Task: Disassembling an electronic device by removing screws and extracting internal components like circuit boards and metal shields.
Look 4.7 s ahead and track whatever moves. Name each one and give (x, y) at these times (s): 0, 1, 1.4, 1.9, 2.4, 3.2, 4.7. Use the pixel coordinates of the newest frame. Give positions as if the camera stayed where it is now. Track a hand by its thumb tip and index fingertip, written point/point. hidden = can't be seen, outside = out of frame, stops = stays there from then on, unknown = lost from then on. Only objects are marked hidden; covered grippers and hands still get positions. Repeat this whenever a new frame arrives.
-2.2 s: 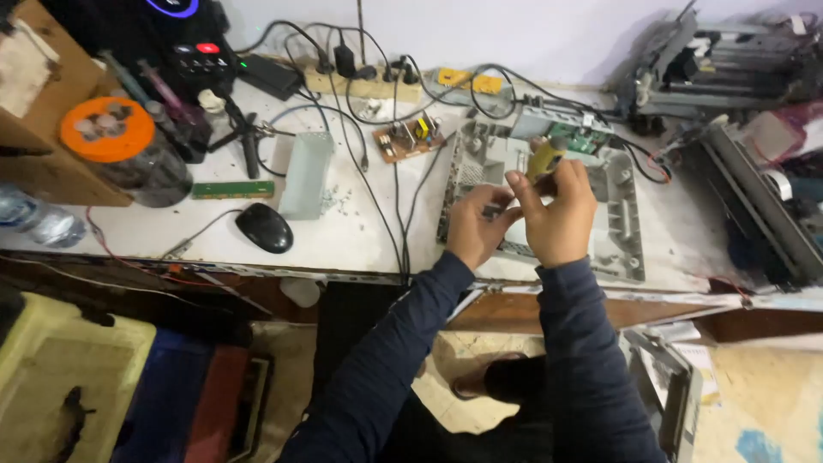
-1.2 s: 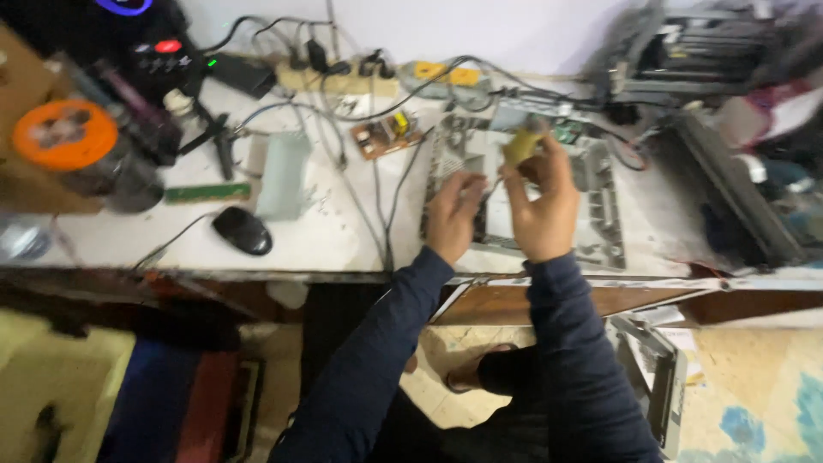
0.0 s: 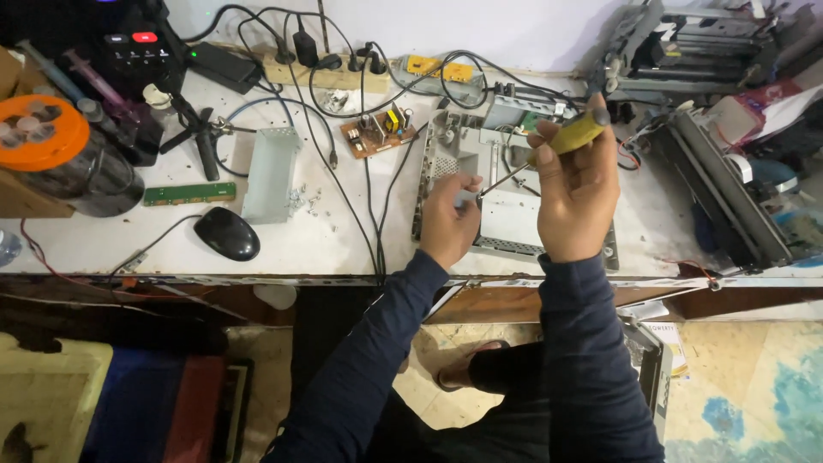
yellow-handled screwdriver: (556, 145) (538, 342) (534, 380) (529, 356) outside outside (729, 208)
left hand: (469, 200)/(479, 184) (478, 194)/(483, 187) (398, 233)/(397, 222) (483, 355)/(488, 353) outside (542, 434)/(553, 408) (501, 235)/(503, 163)
right hand: (543, 148)/(595, 101) (626, 283)/(654, 262) (532, 379)/(521, 376) (500, 358)/(496, 367) outside outside (747, 203)/(756, 201)

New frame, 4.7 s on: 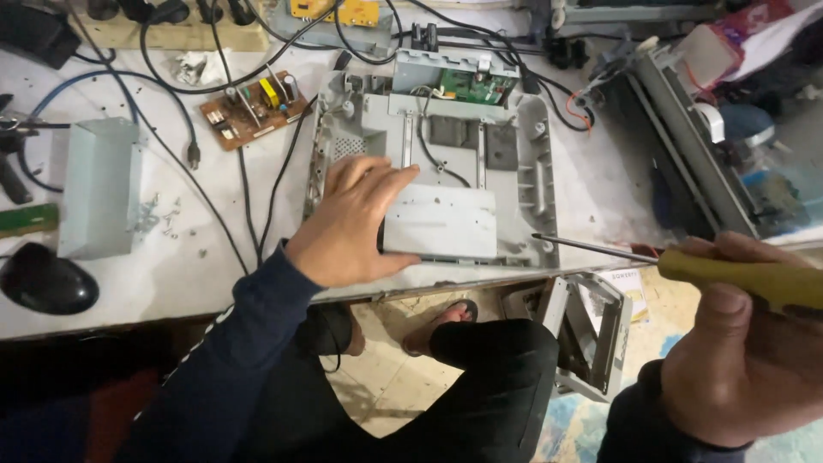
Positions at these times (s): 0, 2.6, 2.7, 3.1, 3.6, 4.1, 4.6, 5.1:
yellow-handled screwdriver: (694, 269) (643, 338) (597, 245) (575, 118) (577, 140) (545, 149) (546, 146) (540, 152)
left hand: (418, 266)/(414, 171) (421, 227)/(400, 185) (427, 200)/(398, 144) (504, 250)/(484, 157) (511, 216)/(501, 150) (516, 172)/(509, 192) (529, 178)/(519, 179) (520, 179)/(517, 174)
right hand: (720, 274)/(733, 255) (749, 360)/(725, 307) (689, 238)/(678, 222) (591, 107)/(601, 60) (591, 98)/(614, 40) (550, 105)/(593, 53) (578, 110)/(610, 45) (557, 106)/(599, 43)

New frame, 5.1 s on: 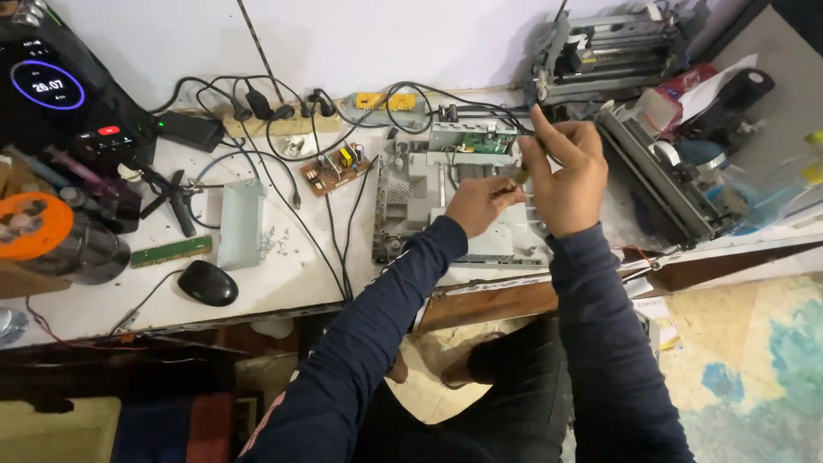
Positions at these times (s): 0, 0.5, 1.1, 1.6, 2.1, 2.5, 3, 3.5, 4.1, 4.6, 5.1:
yellow-handled screwdriver: (523, 172) (526, 171) (538, 163) (549, 165) (535, 161) (534, 164) (528, 163) (539, 162) (535, 160) (541, 156) (535, 158)
right hand: (524, 143)/(537, 112) (521, 151)/(541, 117) (514, 161)/(541, 126) (517, 160)/(554, 124) (504, 169)/(540, 129) (512, 174)/(542, 128) (506, 174)/(538, 132) (516, 172)/(539, 166) (515, 172)/(531, 160) (516, 169)/(538, 145) (513, 169)/(533, 148)

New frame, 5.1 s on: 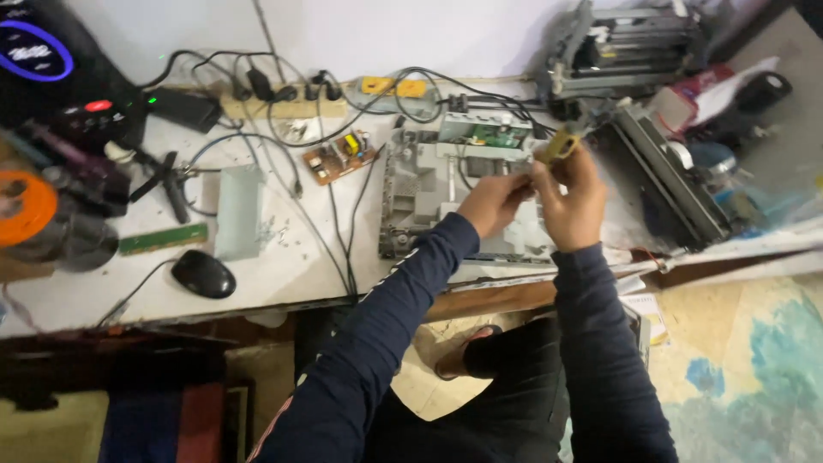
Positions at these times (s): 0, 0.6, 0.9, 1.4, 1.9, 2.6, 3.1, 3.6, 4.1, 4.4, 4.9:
yellow-handled screwdriver: (553, 152) (557, 156) (573, 152) (610, 155) (672, 174) (708, 194) (706, 187) (471, 170) (493, 149) (497, 135) (492, 127)
left hand: (532, 186)/(536, 181) (534, 187)/(532, 184) (509, 178)/(522, 167) (530, 206)/(533, 193) (536, 209)/(537, 211) (555, 227)/(560, 231) (489, 178)/(498, 159) (394, 208)/(401, 193) (427, 224)/(422, 210) (442, 228)/(424, 208) (444, 233)/(424, 214)
right hand: (531, 163)/(554, 142) (526, 169)/(561, 147) (551, 166)/(581, 134) (592, 163)/(626, 129) (653, 176)/(702, 147) (687, 192)/(739, 168) (678, 179)/outside (460, 182)/(501, 126) (479, 157)/(529, 97) (490, 152)/(524, 91) (489, 153)/(518, 83)

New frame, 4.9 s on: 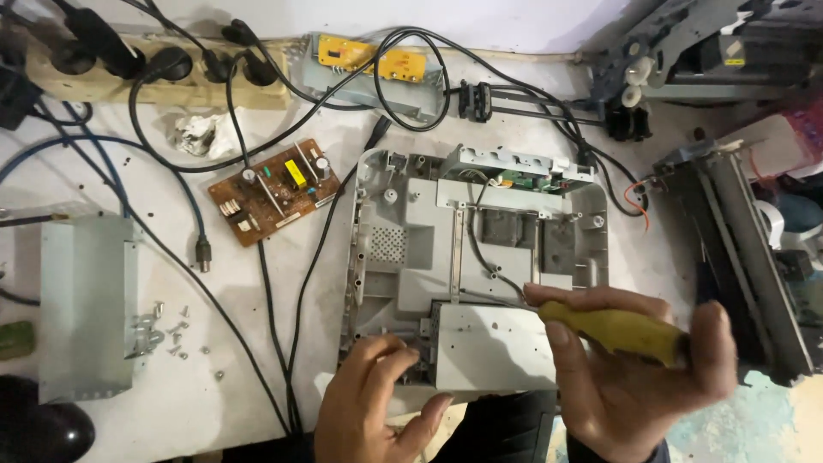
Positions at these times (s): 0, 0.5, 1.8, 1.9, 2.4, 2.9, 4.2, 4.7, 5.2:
yellow-handled screwdriver: (585, 324) (579, 305) (546, 360) (545, 375) (546, 365) (538, 328) (535, 340) (553, 287) (534, 284)
left hand: (444, 395)/(414, 354) (443, 386)/(414, 351) (440, 390)/(417, 360) (447, 402)/(420, 367) (526, 361)/(552, 319) (501, 308)/(511, 298) (515, 332)/(516, 313) (513, 315)/(521, 301) (494, 307)/(501, 314)
right hand: (553, 326)/(707, 319) (561, 289)/(619, 264) (591, 401)/(572, 313) (552, 406)/(572, 316) (571, 371)/(589, 336) (585, 367)/(621, 330) (563, 384)/(654, 357) (497, 332)/(617, 250) (487, 321)/(532, 315)

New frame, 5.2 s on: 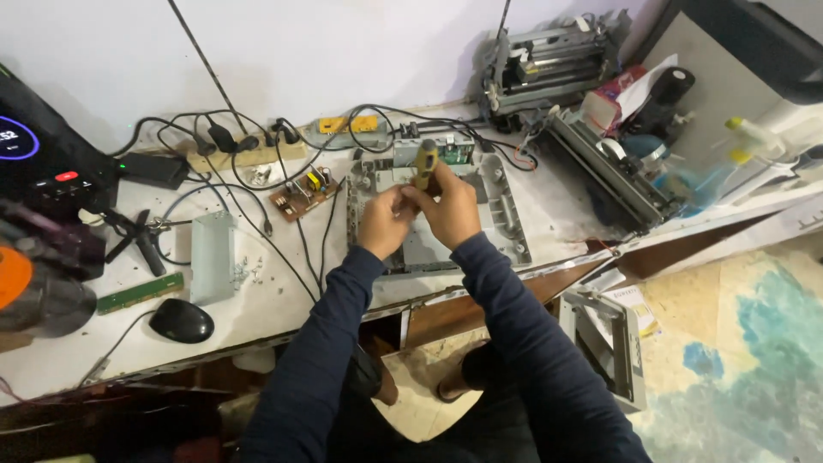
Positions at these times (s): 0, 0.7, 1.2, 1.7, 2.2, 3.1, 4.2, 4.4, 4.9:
yellow-handled screwdriver: (423, 170) (428, 181) (407, 177) (424, 169) (437, 165) (727, 261) (688, 364) (686, 370) (675, 369)
left hand: (414, 195)/(420, 199) (421, 206)/(424, 200) (416, 202)/(411, 205) (416, 200)/(419, 198) (401, 195)/(403, 188) (506, 225)/(494, 227) (550, 227)/(546, 228) (554, 233)/(553, 230) (533, 228)/(527, 225)
right hand: (402, 189)/(425, 183) (407, 194)/(425, 179) (401, 197)/(421, 186) (406, 188)/(427, 186) (427, 182)/(456, 130) (697, 245)/(785, 236) (671, 363)/(715, 347) (671, 369)/(713, 352) (667, 369)/(705, 352)

